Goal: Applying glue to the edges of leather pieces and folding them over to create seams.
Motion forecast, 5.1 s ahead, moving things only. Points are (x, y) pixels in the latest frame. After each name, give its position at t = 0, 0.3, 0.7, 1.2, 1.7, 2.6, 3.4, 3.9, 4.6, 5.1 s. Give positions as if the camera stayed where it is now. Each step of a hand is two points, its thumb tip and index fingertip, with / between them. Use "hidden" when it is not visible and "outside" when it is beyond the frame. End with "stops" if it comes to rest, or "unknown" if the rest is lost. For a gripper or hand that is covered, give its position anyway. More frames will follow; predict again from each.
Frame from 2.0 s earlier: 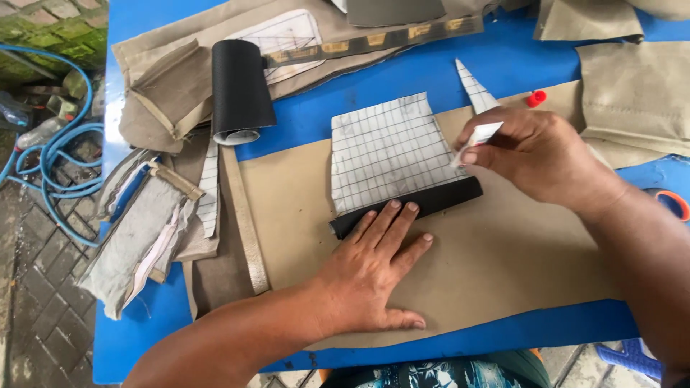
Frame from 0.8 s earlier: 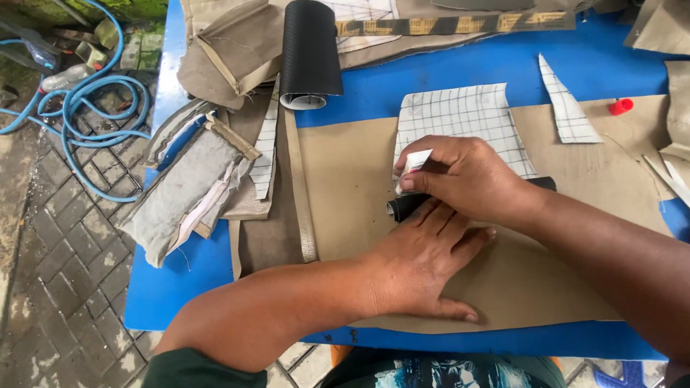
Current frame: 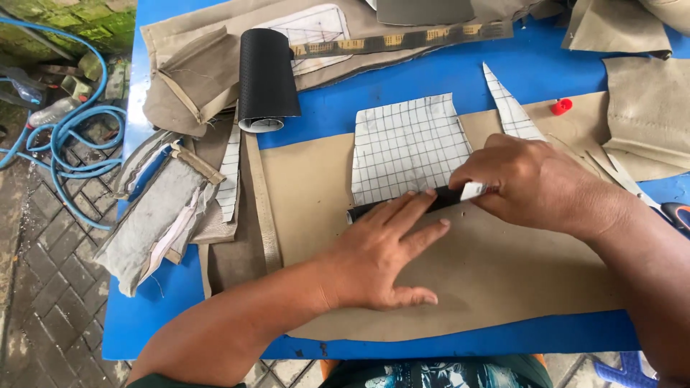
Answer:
small white glue tube: (474, 191) (461, 166) (459, 185) (474, 207) (449, 173) (489, 160) (455, 179) (459, 215) (394, 186) (482, 168)
black leather piece with white grid backing: (410, 157) (408, 150) (410, 147) (425, 169) (415, 171) (428, 171) (425, 157) (417, 195) (383, 208) (426, 197)
left hand: (436, 302)/(447, 221) (431, 264)/(429, 199) (431, 257)/(421, 187) (440, 301)/(428, 215) (446, 300)/(420, 210) (430, 268)/(425, 210) (427, 253)/(417, 186) (445, 314)/(437, 230) (444, 320)/(433, 235) (441, 314)/(434, 232)
right hand: (478, 193)/(453, 187) (467, 167)/(451, 161) (467, 178)/(450, 171) (477, 207)/(461, 198) (448, 188)/(427, 173) (484, 176)/(476, 167) (465, 176)/(445, 163) (465, 222)/(446, 204) (394, 191)/(384, 182) (477, 186)/(465, 167)

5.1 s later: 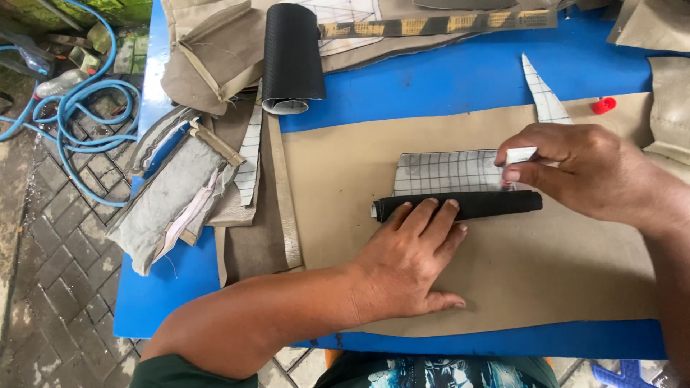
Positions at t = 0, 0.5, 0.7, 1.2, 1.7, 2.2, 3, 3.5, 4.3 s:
small white glue tube: (517, 161) (491, 193) (481, 173) (495, 141) (438, 138) (504, 137) (494, 176) (495, 164) (530, 129)
black leather piece with white grid backing: (455, 188) (455, 181) (450, 172) (453, 168) (426, 170) (459, 171) (449, 184) (459, 176) (455, 173)
left hand: (464, 308)/(461, 224) (455, 269)/(461, 212) (458, 266)/(453, 193) (457, 267)/(453, 184) (453, 264)/(450, 190) (450, 264)/(451, 184) (424, 192)/(427, 169) (443, 231)/(447, 171) (415, 191)/(403, 142)
right hand: (510, 179)/(499, 159) (481, 201)/(470, 183) (479, 184)/(466, 165) (481, 149)/(464, 130) (429, 151)/(425, 135) (495, 147)/(483, 129) (478, 182)/(465, 161) (483, 178)/(473, 164) (505, 148)/(499, 139)

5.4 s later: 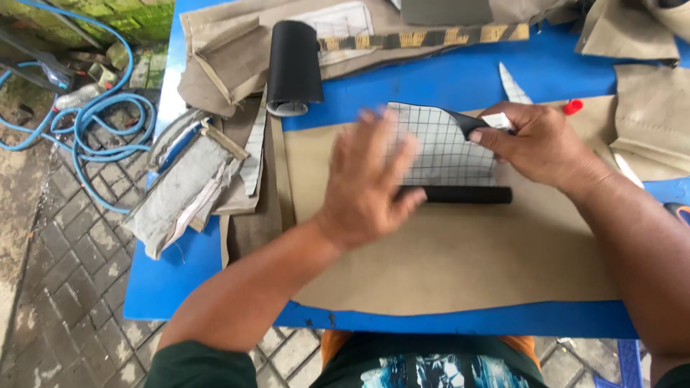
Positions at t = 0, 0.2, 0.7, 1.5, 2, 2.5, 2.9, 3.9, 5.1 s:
small white glue tube: (498, 122) (505, 112) (557, 64) (472, 221) (482, 183) (427, 228) (411, 229) (506, 185) (499, 184)
black leather piece with white grid backing: (442, 157) (437, 146) (425, 117) (430, 148) (432, 145) (435, 144) (436, 144) (438, 146) (430, 133)
left hand: (423, 196)/(411, 140) (426, 215)/(407, 191) (398, 213)/(417, 208) (421, 269)/(444, 240) (402, 262)/(398, 248) (375, 249)/(406, 227) (378, 254)/(398, 224) (388, 250)/(402, 220) (383, 211)/(391, 202)
right hand: (474, 134)/(475, 126) (476, 122)/(482, 117) (524, 67)/(528, 41) (478, 245)/(492, 233) (468, 197)/(460, 194) (421, 254)/(402, 232) (400, 245)/(392, 227) (491, 196)/(489, 177) (496, 204)/(492, 196)

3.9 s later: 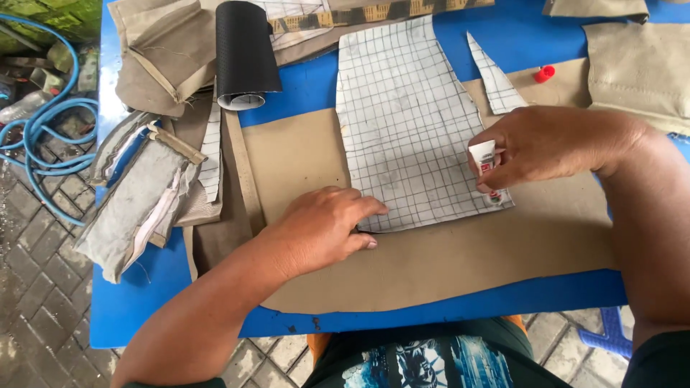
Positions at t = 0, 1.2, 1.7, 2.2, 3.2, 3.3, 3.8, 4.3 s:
small white glue tube: (486, 165) (479, 164) (486, 163) (502, 135) (437, 151) (472, 144) (496, 169) (484, 143)
black leather piece with white grid backing: (412, 129) (402, 116) (407, 116) (410, 111) (406, 111) (406, 113) (409, 110) (406, 104)
left hand: (371, 246)/(382, 212) (361, 205)/(369, 195) (413, 245)/(425, 193) (447, 287)/(431, 191) (447, 286)/(434, 190) (445, 274)/(430, 187) (433, 250)/(429, 185) (380, 174)/(382, 173)
right hand: (472, 179)/(468, 157) (477, 185)/(473, 177) (480, 184)/(474, 174) (527, 148)/(498, 150) (421, 169)/(419, 171) (451, 162)/(449, 168) (482, 210)/(465, 186) (474, 166)/(471, 141)

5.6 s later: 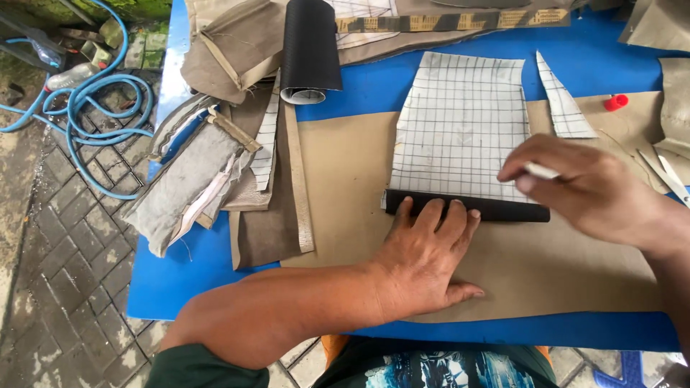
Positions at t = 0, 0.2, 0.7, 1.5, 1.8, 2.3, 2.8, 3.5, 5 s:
small white glue tube: (539, 172) (511, 172) (410, 170) (530, 173) (534, 199) (527, 163) (531, 177) (518, 194) (555, 166)
black leather piece with white grid backing: (464, 138) (463, 133) (465, 123) (463, 137) (467, 137) (466, 126) (468, 126) (462, 142) (465, 138)
left hand: (483, 296)/(474, 211) (483, 296)/(475, 210) (484, 295)/(469, 214) (481, 294)/(472, 209) (478, 293)/(474, 209) (423, 179)/(432, 164) (409, 181)/(452, 169) (474, 268)/(464, 197) (463, 258)/(469, 194)
right hand: (519, 181)/(505, 178) (496, 188)/(476, 162) (397, 181)/(392, 170) (517, 196)/(513, 192) (517, 221)/(511, 206) (516, 182)/(521, 154) (529, 186)/(525, 173) (515, 210)/(504, 192) (568, 176)/(538, 173)

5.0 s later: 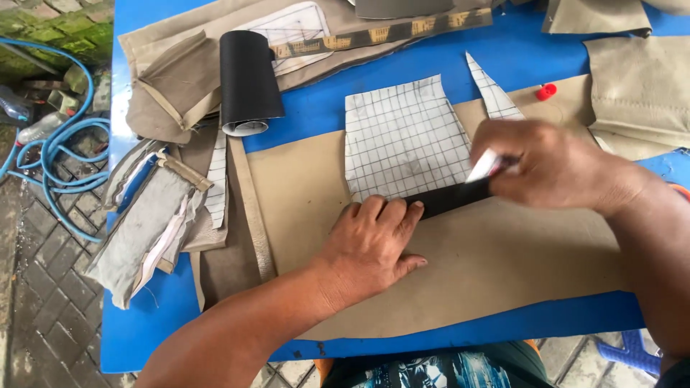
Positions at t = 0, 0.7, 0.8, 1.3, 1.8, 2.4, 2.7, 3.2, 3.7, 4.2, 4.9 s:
small white glue tube: (488, 166) (464, 172) (471, 176) (471, 203) (472, 142) (356, 183) (416, 166) (472, 158) (465, 151) (468, 192) (446, 139)
black leather piece with white grid backing: (405, 149) (403, 141) (401, 141) (399, 165) (399, 167) (398, 142) (392, 164) (401, 161) (406, 151) (406, 164) (395, 172)
left hand: (424, 265)/(417, 203) (364, 194)/(388, 189) (394, 205)/(390, 183) (444, 284)/(422, 208) (445, 288)/(420, 210) (446, 289)/(412, 227) (444, 290)/(418, 211) (436, 261)/(425, 197) (386, 188)/(389, 173) (375, 200)/(384, 192) (446, 280)/(417, 203)
right hand: (503, 174)/(474, 175) (477, 168)/(451, 162) (478, 177)/(450, 161) (484, 206)/(454, 190) (466, 168)/(454, 154) (347, 205)/(344, 194) (411, 187)/(407, 176) (485, 170)/(463, 167) (456, 163)/(457, 157) (470, 193)/(453, 180) (435, 165)/(428, 139)

